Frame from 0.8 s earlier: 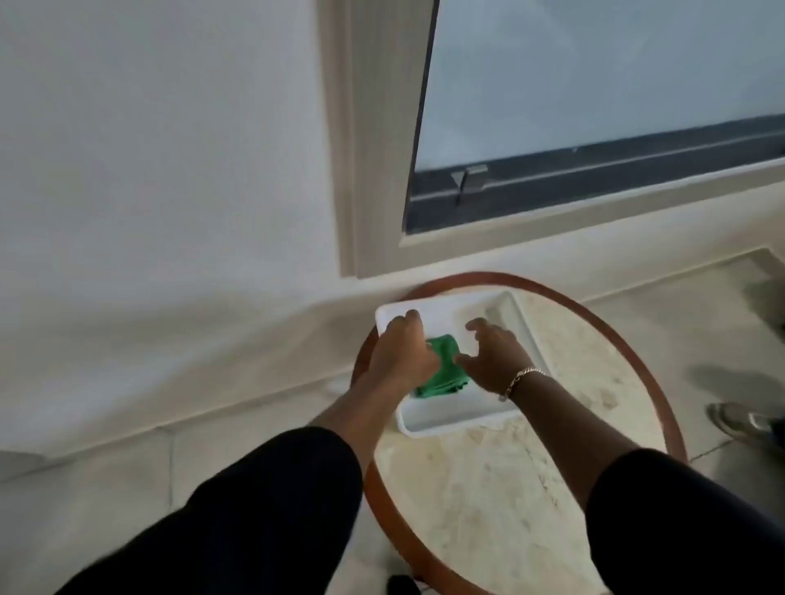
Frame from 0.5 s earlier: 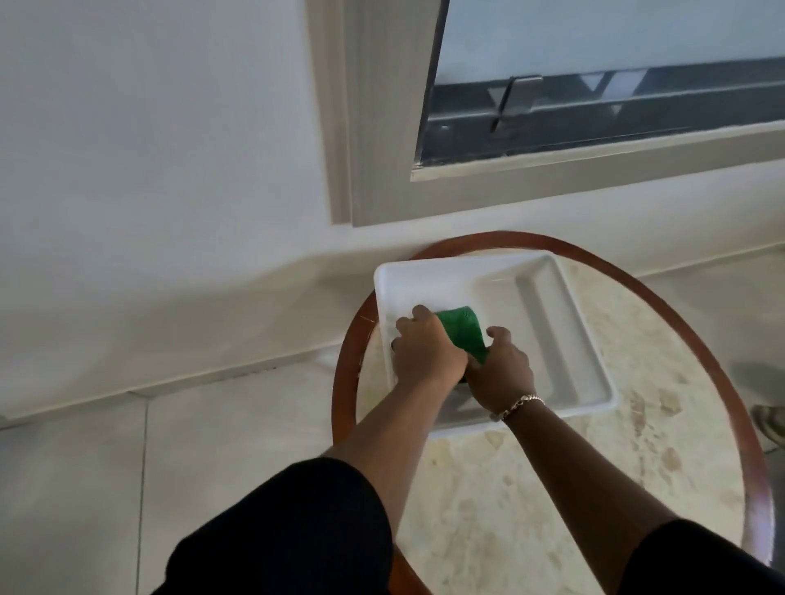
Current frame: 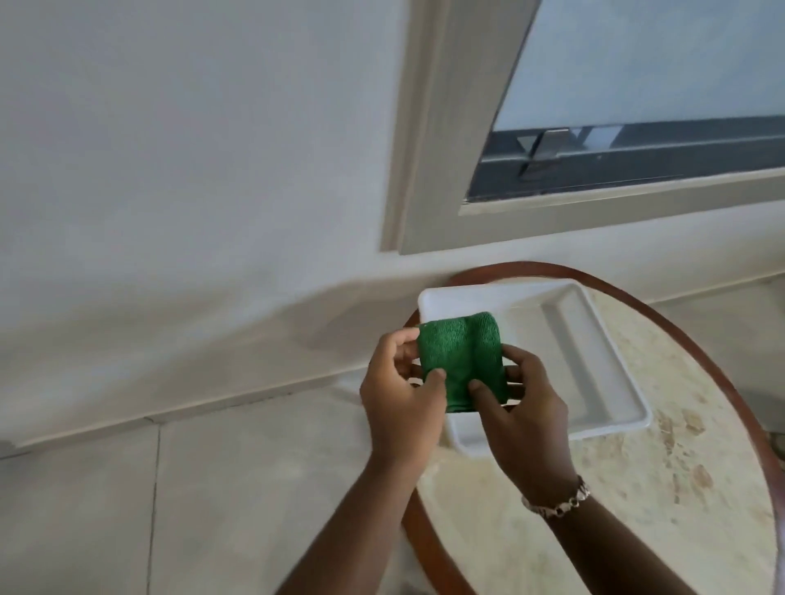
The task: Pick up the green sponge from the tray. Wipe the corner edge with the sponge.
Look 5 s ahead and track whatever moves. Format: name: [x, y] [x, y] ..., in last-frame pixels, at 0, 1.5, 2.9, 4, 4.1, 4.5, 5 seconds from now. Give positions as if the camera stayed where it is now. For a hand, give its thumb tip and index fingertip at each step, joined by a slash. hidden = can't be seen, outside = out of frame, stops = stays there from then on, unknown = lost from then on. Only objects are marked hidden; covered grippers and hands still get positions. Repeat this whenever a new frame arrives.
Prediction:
green cloth sponge: [462, 361] [259, 430] [227, 421] [210, 420] [206, 421] [223, 418] hidden
left hand: [436, 372]/[424, 333] [210, 459]/[191, 435] [211, 458]/[190, 434] [200, 464]/[178, 441] stops
right hand: [477, 384]/[498, 347] [251, 439]/[268, 416] [226, 432]/[233, 419] [210, 433]/[214, 425] [206, 437]/[207, 427] [226, 425]/[225, 424] [232, 421]/[232, 418]

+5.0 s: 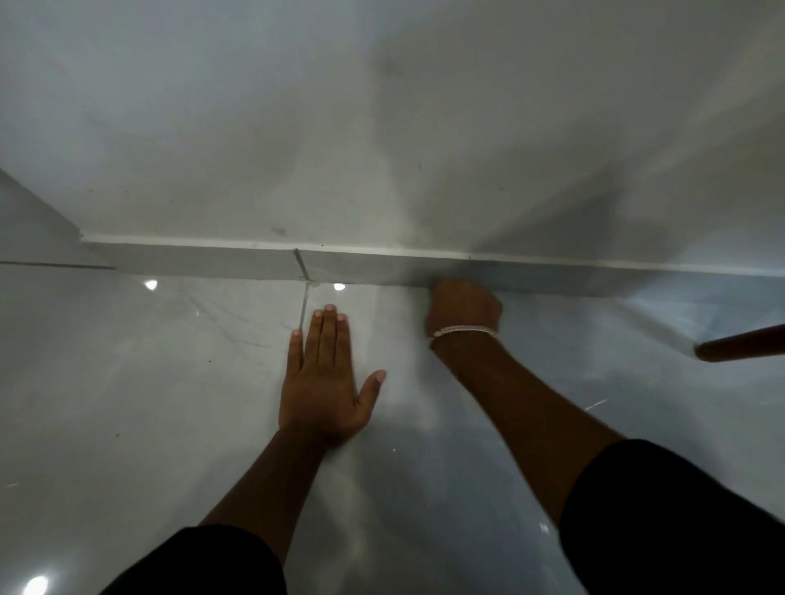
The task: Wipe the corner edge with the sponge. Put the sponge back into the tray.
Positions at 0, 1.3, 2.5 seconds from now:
right hand: [446, 307]/[440, 305] [415, 310]/[414, 299] unknown

